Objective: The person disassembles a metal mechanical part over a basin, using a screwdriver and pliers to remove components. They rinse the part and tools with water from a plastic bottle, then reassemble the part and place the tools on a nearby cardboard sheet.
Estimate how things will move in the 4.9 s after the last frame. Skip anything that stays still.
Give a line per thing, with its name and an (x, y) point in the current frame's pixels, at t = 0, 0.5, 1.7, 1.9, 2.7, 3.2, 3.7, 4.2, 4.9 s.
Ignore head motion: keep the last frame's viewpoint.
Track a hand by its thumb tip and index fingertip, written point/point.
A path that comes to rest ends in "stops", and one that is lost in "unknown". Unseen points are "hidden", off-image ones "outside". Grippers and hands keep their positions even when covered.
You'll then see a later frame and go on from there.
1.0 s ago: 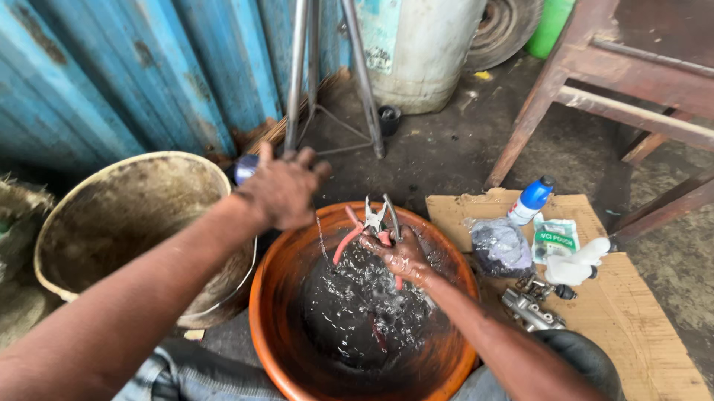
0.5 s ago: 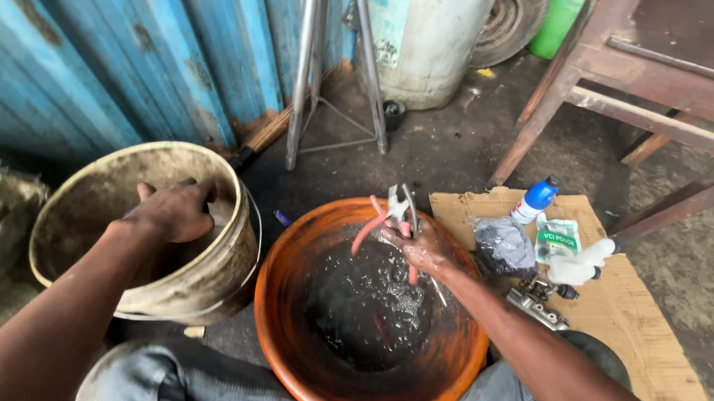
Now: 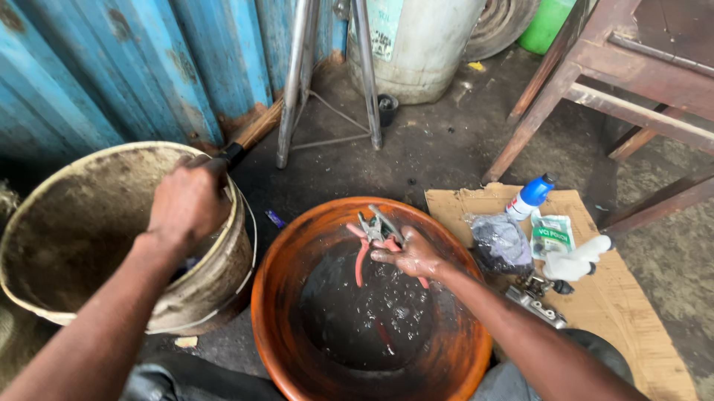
bunch of red-handled pliers and screwdriver: (377, 236) (383, 222) (379, 259) (389, 247) (387, 253) (385, 250) (558, 236) (593, 305) (568, 304)
dirty white bucket: (128, 239) (158, 241) stops
thin dark red tool: (383, 335) (383, 335) (383, 335) (383, 335) (383, 335) (383, 335) (383, 335) (383, 335) (389, 299)
left hand: (212, 191)/(221, 177) (344, 265)/(349, 238) (362, 257)/(360, 258) (358, 258)/(355, 261) (349, 247)/(355, 257) (352, 252)/(355, 259) (360, 254)/(358, 259) (357, 270)/(353, 272) (360, 284)/(356, 268)
right hand: (374, 255)/(396, 248) (379, 240)/(402, 246) (380, 276)/(402, 272) (376, 258)/(398, 254) (385, 268)/(408, 266) (393, 266)/(406, 256) (562, 250)/(559, 234) (610, 315)/(592, 293) (391, 308)/(381, 295)

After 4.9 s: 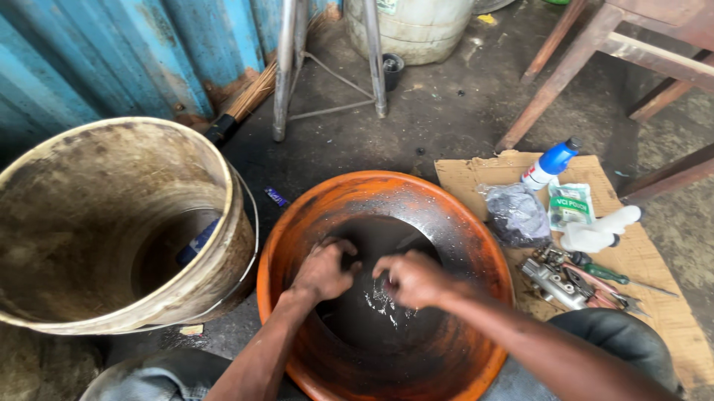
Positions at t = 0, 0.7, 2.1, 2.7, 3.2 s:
thin dark red tool: (395, 281) (397, 241) (449, 234) (465, 237) (466, 216)
left hand: (358, 268)/(353, 250) (357, 247)/(354, 238) (351, 242)/(352, 236) (356, 243)/(353, 237) (353, 251)/(354, 244)
right hand: (392, 292)/(380, 277) (396, 235)/(394, 231) (453, 228)/(464, 219) (472, 226)/(471, 220) (490, 222)/(494, 214)

